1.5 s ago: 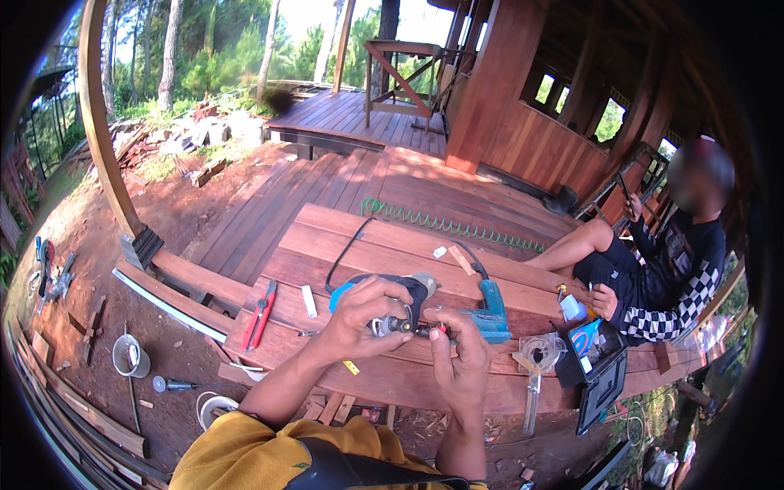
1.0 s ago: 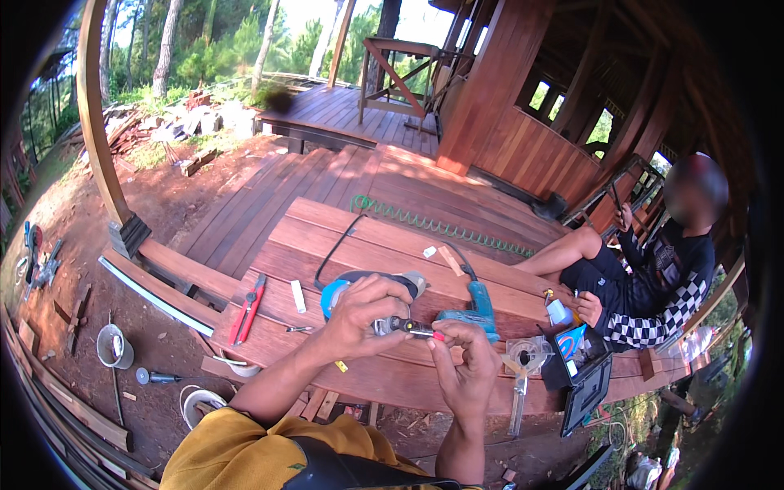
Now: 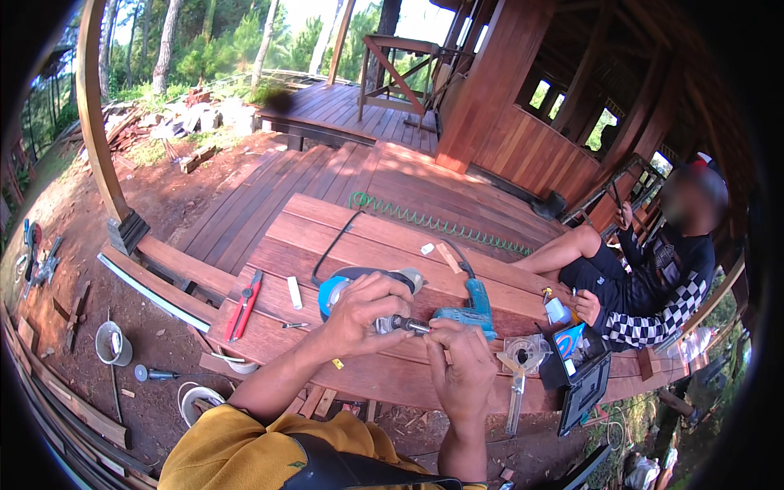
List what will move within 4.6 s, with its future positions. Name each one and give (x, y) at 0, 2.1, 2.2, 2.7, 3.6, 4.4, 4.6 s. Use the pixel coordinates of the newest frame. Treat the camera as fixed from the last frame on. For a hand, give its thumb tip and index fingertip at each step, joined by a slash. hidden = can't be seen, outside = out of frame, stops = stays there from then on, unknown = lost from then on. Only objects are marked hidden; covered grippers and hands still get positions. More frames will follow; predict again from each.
blue and silver trim router: (356, 306) (354, 309) (353, 310) (368, 317) (376, 333) stops
red-tipped router bit: (430, 331) hidden hidden hidden hidden (263, 438) (244, 450)
small metal collet nut: (414, 326) (406, 328) (406, 328) (478, 353) (427, 377) (252, 438) (234, 452)
left hand: (406, 335)/(404, 316) (401, 335)/(393, 315) (400, 336)/(393, 316) (416, 364)/(421, 351) (417, 393)/(420, 373) (244, 444)/(247, 440) (227, 456)/(229, 453)
right hand: (429, 339)/(436, 336) (396, 331)/(409, 317) (400, 333)/(411, 319) (482, 358)/(473, 345) (429, 377)/(426, 367) (263, 444)/(262, 435) (243, 455)/(239, 447)

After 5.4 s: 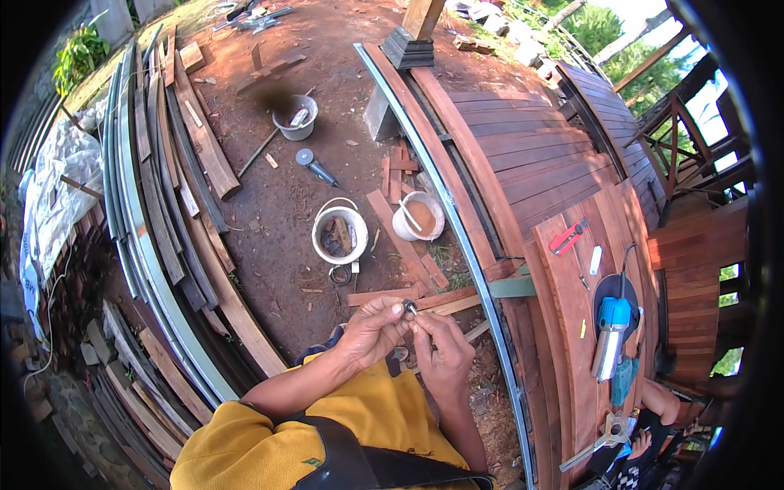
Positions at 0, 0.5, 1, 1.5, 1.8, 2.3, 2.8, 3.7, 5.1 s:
red-tipped router bit: (416, 314) (422, 317) hidden hidden hidden hidden (429, 322) (435, 321) hidden
small metal collet nut: (408, 306) (414, 310) (419, 311) (421, 312) (417, 312) (435, 334) (418, 303) (423, 309) (498, 380)
left hand: (395, 306)/(402, 307) (400, 311)/(404, 310) (406, 312)/(409, 312) (409, 312)/(409, 313) (407, 313)/(407, 313) (433, 342)/(430, 332) (407, 305)/(413, 300) (419, 318)/(416, 311) (497, 381)/(497, 379)
right hand: (419, 327)/(422, 316) (425, 332)/(424, 320) (433, 337)/(428, 323) (432, 336)/(429, 325) (429, 333)/(425, 325) (436, 331)/(434, 326) (424, 324)/(434, 316) (431, 321)/(433, 314) (500, 387)/(500, 382)

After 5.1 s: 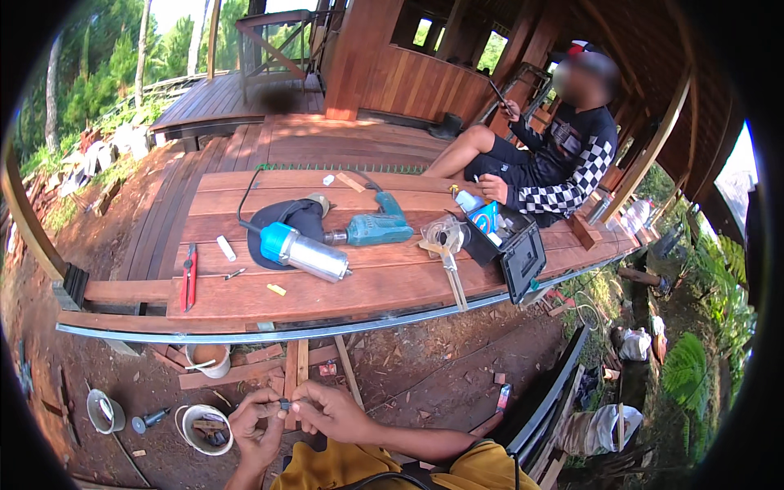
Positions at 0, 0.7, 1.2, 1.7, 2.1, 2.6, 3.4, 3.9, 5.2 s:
red-tipped router bit: hidden (383, 330) (373, 315) (392, 298) (373, 287) (384, 294) (382, 299) stops
small metal collet nut: (284, 404) (370, 328) (363, 311) (382, 294) (361, 284) (373, 291) hidden hidden (364, 295)
left hand: (282, 407)/(278, 408) (365, 334)/(366, 327) (357, 314)/(359, 299) (339, 303)/(348, 263) (329, 276)/(338, 256) (350, 292)/(348, 267) (347, 313)/(358, 277) stops
right hand: (294, 404)/(292, 399) (377, 331)/(377, 326) (364, 322)/(369, 307) (380, 298)/(382, 288) (360, 291)/(361, 280) (371, 298)/(373, 285) (364, 293)/(366, 298) (364, 305)/(370, 292) (359, 306)/(374, 280)

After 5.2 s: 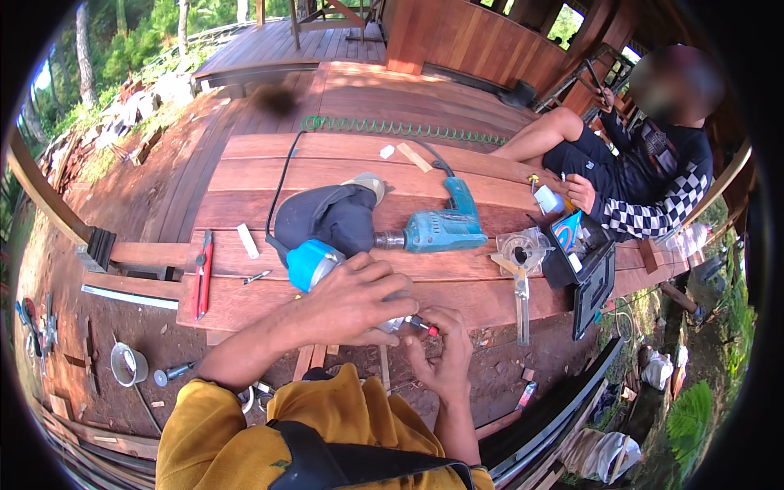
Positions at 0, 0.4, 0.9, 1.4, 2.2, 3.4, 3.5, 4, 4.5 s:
left hand: (388, 343)/(410, 309) (394, 343)/(411, 306) (394, 340)/(409, 303) (396, 338)/(410, 300) (397, 338)/(409, 301) (394, 343)/(408, 309) (392, 341)/(407, 312) (385, 326)/(399, 326) (382, 346)/(391, 339)
right hand: (407, 332)/(432, 307) (410, 325)/(423, 311) (416, 320)/(428, 311) (411, 319)/(423, 307) (410, 319)/(421, 306) (409, 327)/(420, 317) (411, 325)/(420, 318) (408, 326)/(415, 314) (402, 337)/(405, 352)

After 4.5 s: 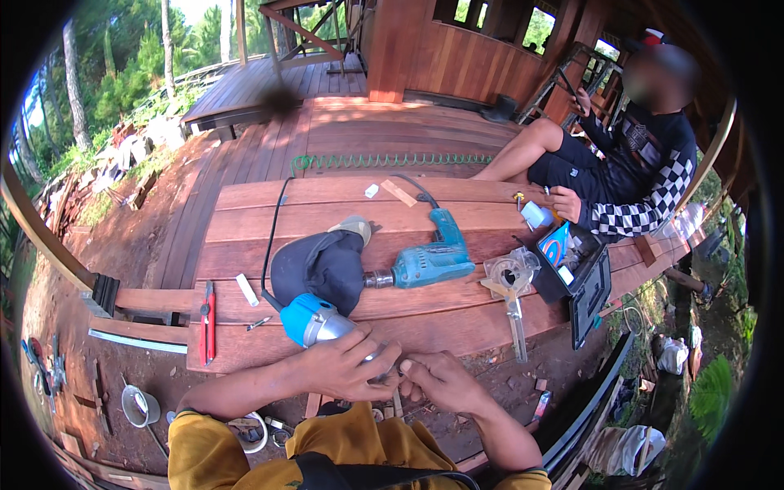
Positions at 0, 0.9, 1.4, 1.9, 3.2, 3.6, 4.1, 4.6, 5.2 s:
blue and silver trim router: (332, 334) (157, 170) (129, 174) (110, 185) (153, 129) (188, 134) (204, 122) (220, 126) (224, 163)
red-tipped router bit: hidden hidden hidden (78, 199) hidden (190, 93) (215, 103) (231, 117) (230, 154)
small metal collet nut: hidden hidden hidden hidden hidden hidden (213, 108) (227, 119) (231, 152)
flat dark brown strip: hidden hidden (415, 239) (143, 329) (227, 317) (261, 345) (292, 359) (299, 203) (432, 202)
left hand: (381, 379)/(388, 372) (77, 156)/(97, 150) (52, 175)/(72, 162) (69, 197)/(88, 190) (124, 109)/(146, 108) (177, 103)/(199, 103) (202, 106)/(220, 110) (222, 120)/(230, 123) (239, 179)/(237, 183)
right hand: (400, 368)/(404, 382) (395, 235)/(382, 221) (437, 244)/(445, 227) (222, 312)/(236, 311) (284, 350)/(289, 356) (306, 362)/(293, 372) (284, 379)/(291, 400) (268, 243)/(283, 261) (429, 234)/(441, 232)

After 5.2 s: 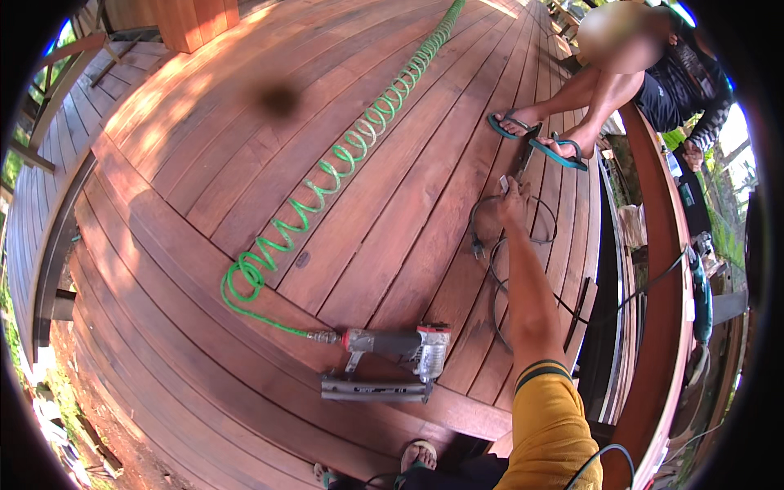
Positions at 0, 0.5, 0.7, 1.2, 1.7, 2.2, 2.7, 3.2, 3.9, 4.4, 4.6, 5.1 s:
red-tipped router bit: outside outside (283, 477) outside hidden outside outside (621, 489) (620, 486) (620, 483) (619, 483) outside
flat dark brown strip: (523, 159) (518, 182) (510, 219) (504, 379) hidden hidden hidden hidden hidden hidden hidden hidden
left hand: (275, 485)/(249, 468) outside/(272, 485) outside/(288, 486) outside unknown
right hand: (501, 191)/(509, 178) (507, 210)/(514, 207) (499, 239)/(505, 232) (470, 355)/(468, 338) outside outside outside outside/(549, 484) outside/(549, 481) outside/(547, 476) outside/(546, 474) outside

